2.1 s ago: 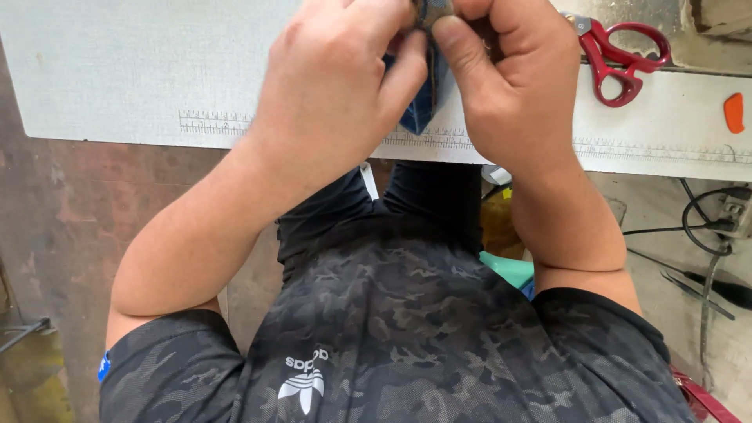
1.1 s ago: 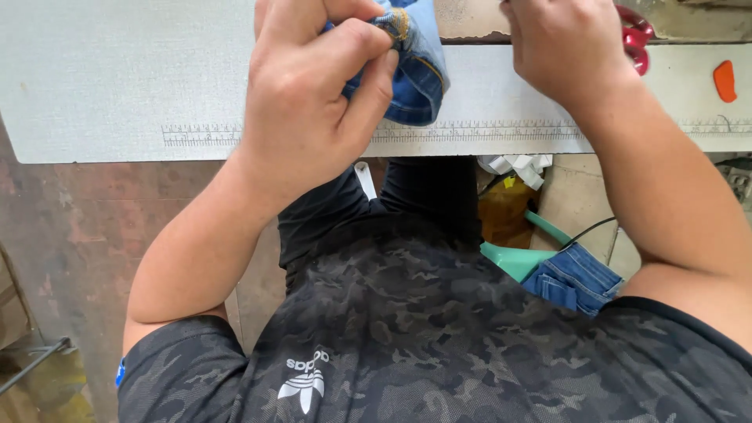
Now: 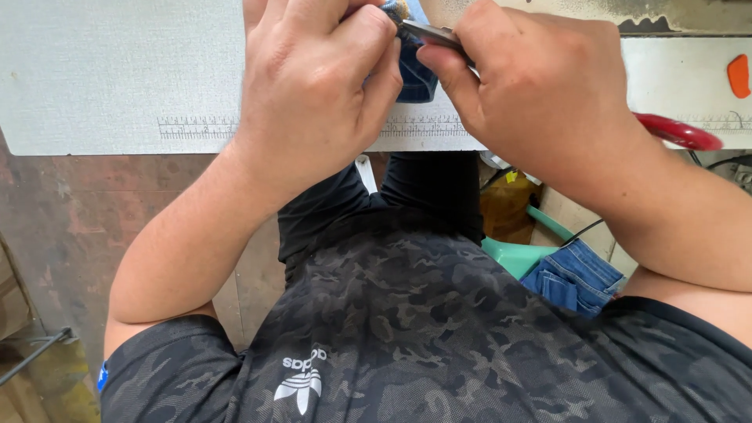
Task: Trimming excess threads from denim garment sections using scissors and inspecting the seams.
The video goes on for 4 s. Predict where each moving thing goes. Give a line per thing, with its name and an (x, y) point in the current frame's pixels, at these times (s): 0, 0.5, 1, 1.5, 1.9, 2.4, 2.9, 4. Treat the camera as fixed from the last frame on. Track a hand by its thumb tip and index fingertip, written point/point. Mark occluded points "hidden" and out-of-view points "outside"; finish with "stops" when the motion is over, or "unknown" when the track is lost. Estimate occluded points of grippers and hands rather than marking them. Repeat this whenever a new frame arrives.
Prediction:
blue denim garment: (408, 49) (404, 58) (403, 54) (400, 68) (409, 67) (417, 81) (423, 62) (419, 63)
red-handled scissors: (652, 123) (618, 101) (600, 23) (600, 23) (600, 23) (600, 23) (681, 68) (656, 113)
left hand: (386, 24)/(359, 57) (382, 28)/(363, 55) (368, 29)/(360, 57) (372, 46)/(357, 67) (385, 50)/(355, 74) (397, 51)/(385, 76) (402, 42)/(384, 67) (400, 36)/(377, 62)
right hand: (430, 46)/(491, 66) (420, 41)/(447, 35) outside (405, 47)/(414, 64) (421, 52)/(433, 62) (446, 22)/(443, 32) (543, 22)/(535, 46) (440, 42)/(487, 44)

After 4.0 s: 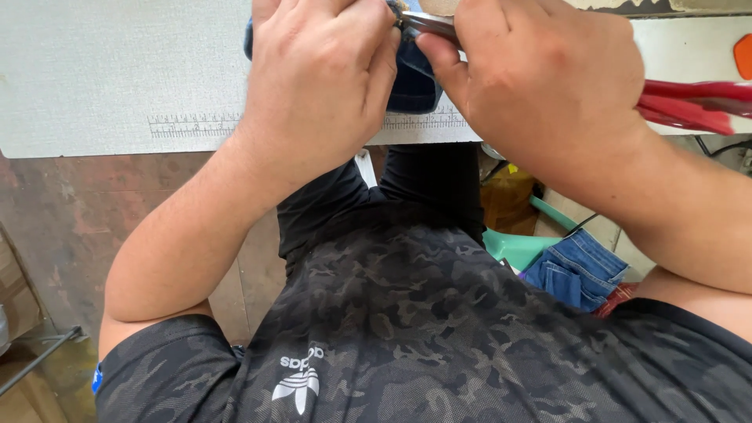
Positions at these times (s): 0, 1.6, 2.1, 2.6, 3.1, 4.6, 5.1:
blue denim garment: (408, 53) (410, 51) (331, 11) (403, 36) (372, 44) (364, 36) (404, 17)
red-handled scissors: (652, 100) outside stops
left hand: (386, 26)/(363, 53) (385, 33)/(370, 62) (386, 44)/(368, 74) (372, 13)/outside (383, 63)/(358, 29) unknown

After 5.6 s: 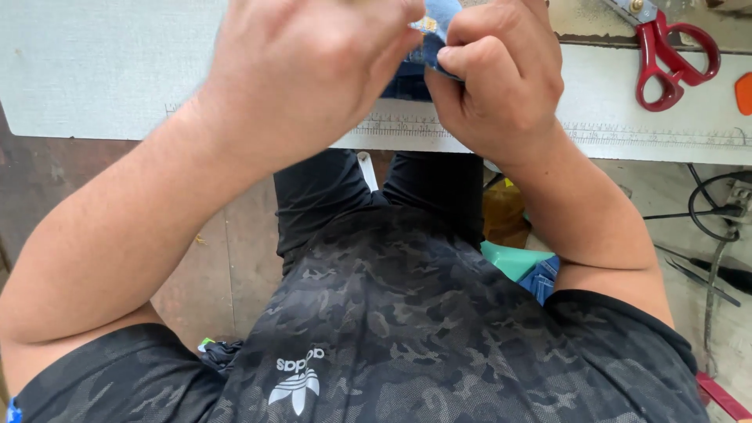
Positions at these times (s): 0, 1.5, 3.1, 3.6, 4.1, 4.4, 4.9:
blue denim garment: (423, 47) (419, 50) (434, 56) (416, 32) (387, 26) (361, 21) (367, 45)
left hand: (408, 22)/(376, 43) outside outside/(388, 5) unknown
right hand: (446, 34)/(458, 66) outside/(444, 1) (454, 11)/(454, 25) (468, 7)/(467, 7) unknown

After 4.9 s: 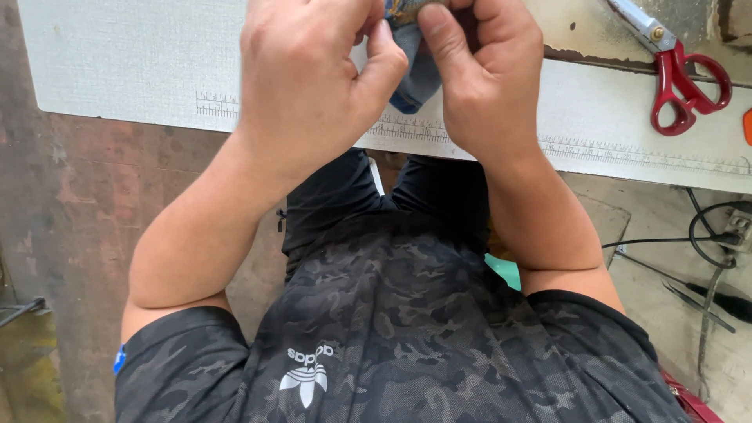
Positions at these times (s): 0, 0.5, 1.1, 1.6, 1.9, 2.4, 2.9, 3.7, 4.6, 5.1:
blue denim garment: (411, 47) (418, 57) (459, 56) (479, 60) (478, 61) (471, 67) (466, 77) (456, 70) (445, 76) (459, 70)
red-handled scissors: (669, 56) (669, 56) (669, 56) (665, 115) (663, 153) (671, 166) (689, 141) (707, 85) (677, 56) (677, 56)
left hand: (374, 24)/(365, 36) (386, 24)/(371, 52) (435, 45)/(422, 60) (458, 45)/(444, 58) (467, 41)/(448, 55) (463, 39)/(437, 57) (455, 45)/(424, 69) (442, 62)/(426, 75) (426, 61)/(408, 81) (424, 64)/(411, 84)
right hand: (428, 9)/(429, 26) (434, 31)/(437, 46) unknown

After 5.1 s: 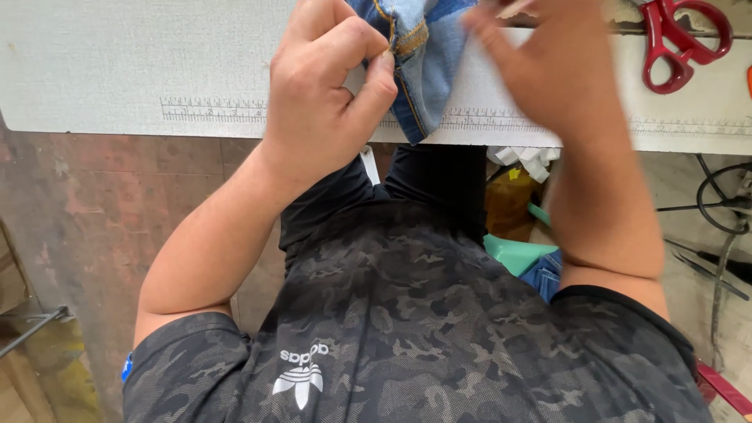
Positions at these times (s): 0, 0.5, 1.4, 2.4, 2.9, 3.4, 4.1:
blue denim garment: (417, 53) (435, 61) (449, 81) (444, 55) (437, 75) (434, 55) (412, 32)
red-handled scissors: (659, 18) (718, 72) (643, 151) (687, 83) (711, 47) stops
left hand: (380, 50)/(368, 73) (409, 47)/(399, 71) (433, 43)/(420, 66) (418, 39)/(410, 54) (417, 45)/(399, 68) (391, 31)/(398, 7) (391, 11)/(364, 47)
right hand: (471, 16)/(484, 20) outside/(609, 35) (458, 54)/(506, 81) unknown

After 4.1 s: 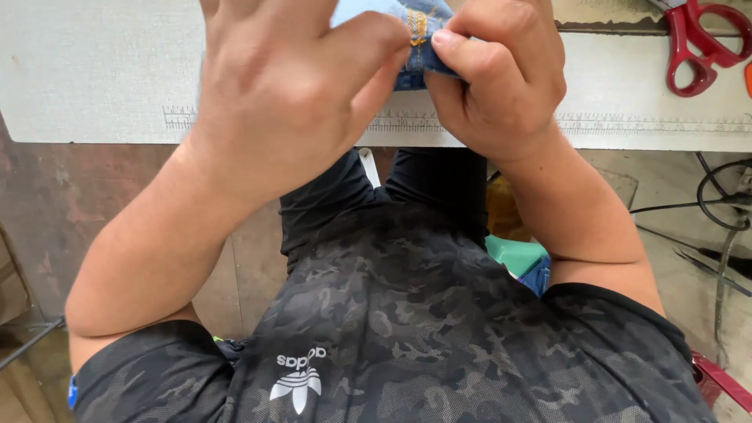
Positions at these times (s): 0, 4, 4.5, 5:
blue denim garment: (414, 35) (376, 45) (367, 64) (385, 55)
left hand: (393, 15)/(367, 51) outside/(329, 10) (314, 5)/(297, 51) (353, 19)/(334, 17)
right hand: (446, 33)/(446, 49) (407, 6)/(383, 30) (375, 21)/(382, 28) (407, 50)/(397, 16)

